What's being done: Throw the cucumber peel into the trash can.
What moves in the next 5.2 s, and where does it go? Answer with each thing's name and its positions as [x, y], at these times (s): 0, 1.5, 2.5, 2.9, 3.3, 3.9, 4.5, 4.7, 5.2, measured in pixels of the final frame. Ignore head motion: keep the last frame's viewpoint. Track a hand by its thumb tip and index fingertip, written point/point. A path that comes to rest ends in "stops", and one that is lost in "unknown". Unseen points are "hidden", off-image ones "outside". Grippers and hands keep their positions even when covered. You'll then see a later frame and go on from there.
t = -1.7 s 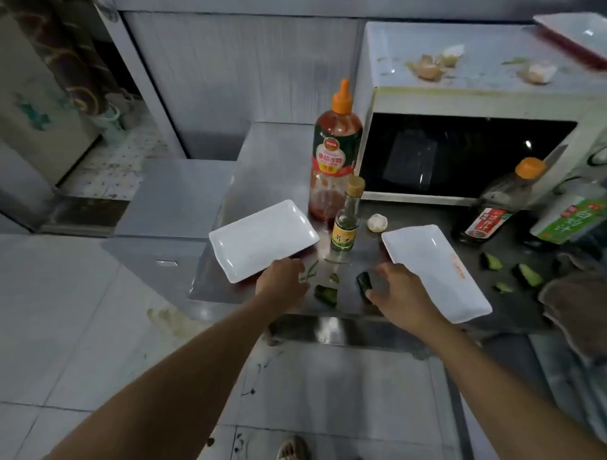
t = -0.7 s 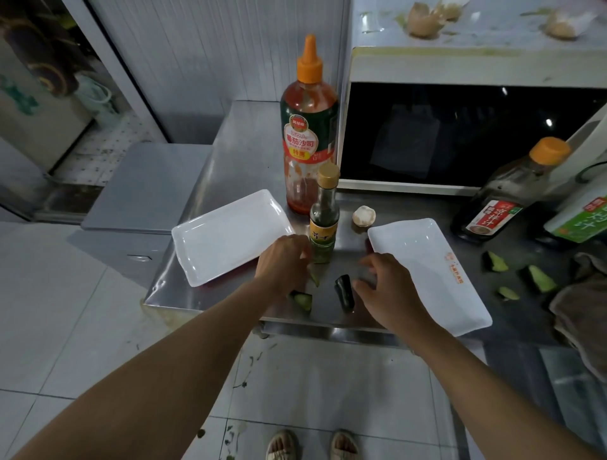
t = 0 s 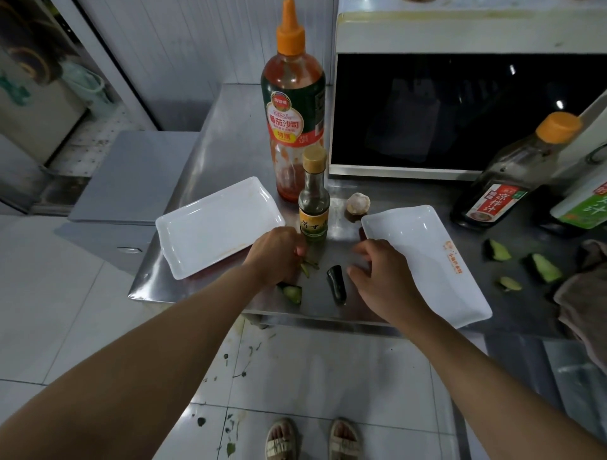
dark green cucumber end piece: [337, 284] [337, 284] [335, 275] [342, 276] [346, 277] [350, 275] [417, 272] [481, 291] [604, 294]
green cucumber peel chunk: [291, 292] [291, 292] [291, 292] [294, 293] [295, 292] [296, 270] [331, 248] [371, 256] [466, 261]
thin cucumber peel scraps: [305, 267] [305, 268] [274, 251] hidden hidden hidden hidden hidden hidden
left hand: [297, 258]/[304, 254] [293, 260]/[301, 256] [268, 258]/[280, 255] [291, 297]/[296, 274] [295, 305]/[304, 281] [300, 277]/[304, 266] [333, 259]/[344, 257] [378, 266]/[392, 263] [482, 268]/[489, 269]
right hand: [348, 263]/[352, 245] [341, 271]/[346, 256] [327, 278]/[335, 256] [333, 283]/[337, 258] [336, 285]/[344, 259] [339, 280]/[348, 255] [415, 281]/[417, 248] [483, 305]/[478, 271] outside/[600, 278]

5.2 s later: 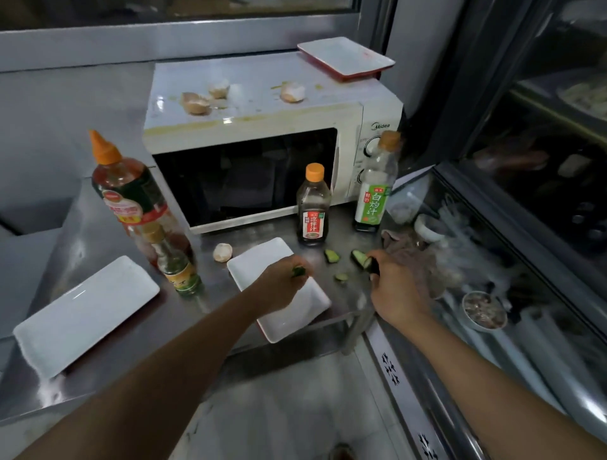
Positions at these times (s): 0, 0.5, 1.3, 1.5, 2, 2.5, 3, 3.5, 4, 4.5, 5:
dark green cucumber end piece: [372, 266] [386, 252] [383, 253] [381, 251] [365, 247] [355, 254] [351, 257] [353, 251] [354, 228] [354, 198] [378, 221]
light green cucumber chunk: [332, 255] [332, 255] [329, 250] [336, 256] [333, 259] [333, 261] [333, 260] [331, 253] [317, 232] [298, 211] [314, 222]
left hand: [301, 274]/[309, 272] [338, 267]/[340, 263] [337, 267]/[337, 260] [331, 256]/[335, 249] [327, 260]/[337, 248] [331, 265]/[332, 250] [332, 263]/[332, 250] [330, 256]/[330, 245] [318, 233]/[316, 220] [298, 218]/[294, 202] [309, 230]/[311, 209]
right hand: [377, 276]/[366, 256] [387, 258]/[379, 240] [385, 257]/[376, 244] [385, 257]/[375, 247] [369, 254]/[363, 243] [359, 261]/[355, 245] [358, 260]/[353, 250] [358, 261]/[353, 246] [361, 240]/[351, 221] [357, 209]/[349, 191] [386, 233]/[376, 209]

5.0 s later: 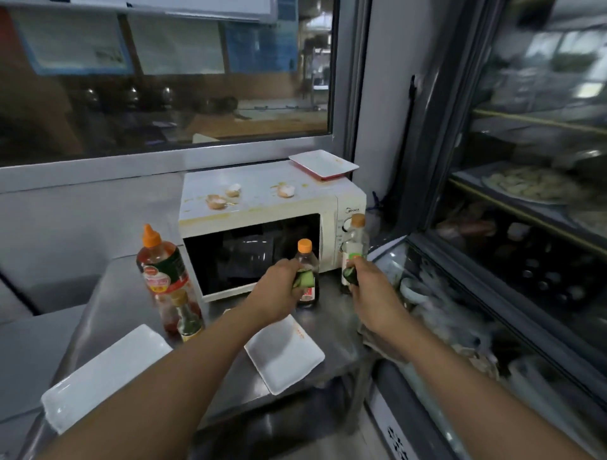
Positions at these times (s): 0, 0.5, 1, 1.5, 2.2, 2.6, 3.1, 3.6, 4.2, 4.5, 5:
dark green cucumber end piece: [350, 275] [470, 429] hidden hidden hidden hidden hidden hidden hidden hidden hidden
light green cucumber chunk: [305, 280] [395, 379] hidden hidden hidden hidden hidden hidden hidden hidden hidden
left hand: [302, 285]/[303, 270] [391, 386]/[398, 361] unknown
right hand: [356, 283]/[348, 267] [484, 455]/[463, 409] unknown

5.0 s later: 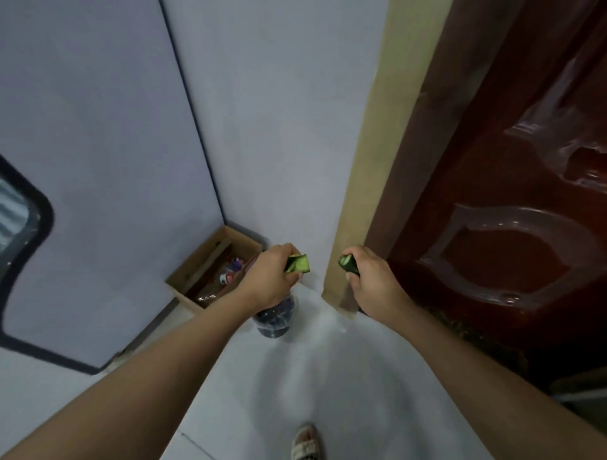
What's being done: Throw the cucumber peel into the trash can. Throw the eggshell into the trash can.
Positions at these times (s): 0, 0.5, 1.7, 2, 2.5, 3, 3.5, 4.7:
dark green cucumber end piece: [348, 263] [311, 214] [280, 282] [275, 295] hidden hidden hidden hidden
light green cucumber chunk: [299, 264] [279, 230] [268, 296] [268, 308] hidden hidden hidden hidden
left hand: [301, 268]/[298, 256] [283, 234]/[276, 227] [270, 297]/[264, 294] [266, 308]/[264, 305] [270, 310]/[262, 305] [275, 303]/[263, 293] [267, 272]/[249, 262] outside
right hand: [352, 270]/[345, 256] [315, 219]/[306, 211] [281, 285]/[275, 280] [276, 298]/[271, 293] [277, 309]/[270, 299] [282, 300]/[271, 285] [281, 264]/[266, 250] [76, 348]/outside

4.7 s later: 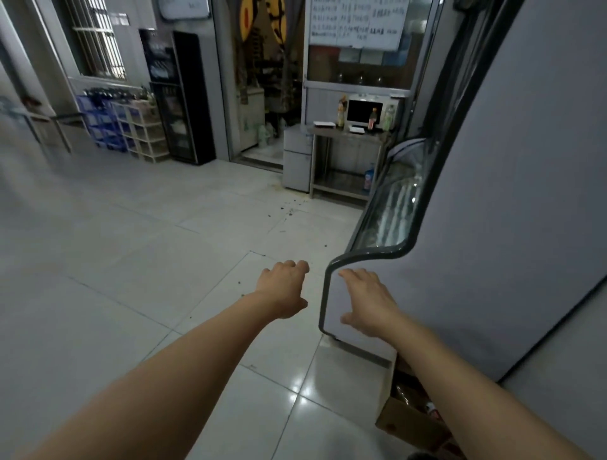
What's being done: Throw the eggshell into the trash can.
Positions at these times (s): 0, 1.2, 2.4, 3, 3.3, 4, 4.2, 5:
left hand: [307, 297]/[306, 263] [217, 178]/[217, 164] [282, 130]/[283, 123] [307, 118]/[308, 113] [314, 114]/[316, 109] [339, 112]/[340, 108] [342, 113]/[343, 109] [353, 120]/[352, 119]
right hand: [339, 314]/[339, 269] [237, 180]/[244, 158] [288, 130]/[296, 121] [313, 117]/[319, 110] [320, 113]/[327, 107] [346, 111]/[352, 106] [350, 113]/[355, 108] [357, 118]/[362, 115]

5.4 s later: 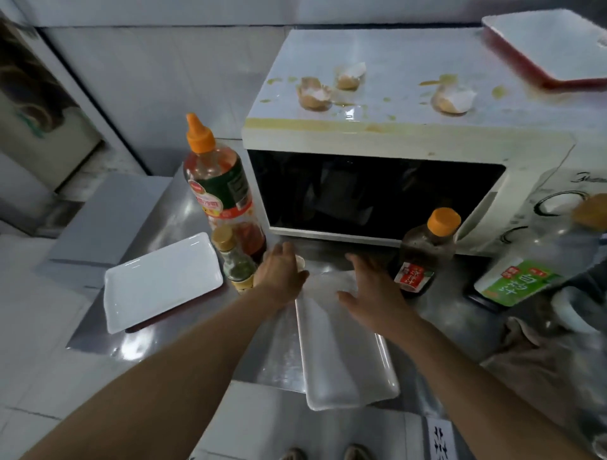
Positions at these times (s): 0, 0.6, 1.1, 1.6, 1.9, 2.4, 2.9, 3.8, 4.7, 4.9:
small white eggshell half: [300, 263] [306, 269] [303, 246] [306, 203] [310, 145] [325, 71] [329, 87] [326, 87] [303, 70] [306, 73]
left hand: [306, 268]/[291, 245] [309, 262]/[293, 248] [306, 249]/[296, 237] [312, 210]/[308, 189] [314, 149]/[306, 113] [331, 73]/[320, 57] [331, 81]/[328, 68] [333, 95]/[321, 77] [311, 77]/[302, 49] [315, 80]/[305, 49]
right hand: [334, 290]/[346, 249] [335, 277]/[343, 241] [335, 272]/[344, 229] [344, 231]/[359, 175] [351, 177]/[370, 113] [394, 112]/[416, 45] [432, 105]/[464, 51] [436, 100]/[435, 75] [343, 72]/[340, 65] [338, 77]/[335, 66]

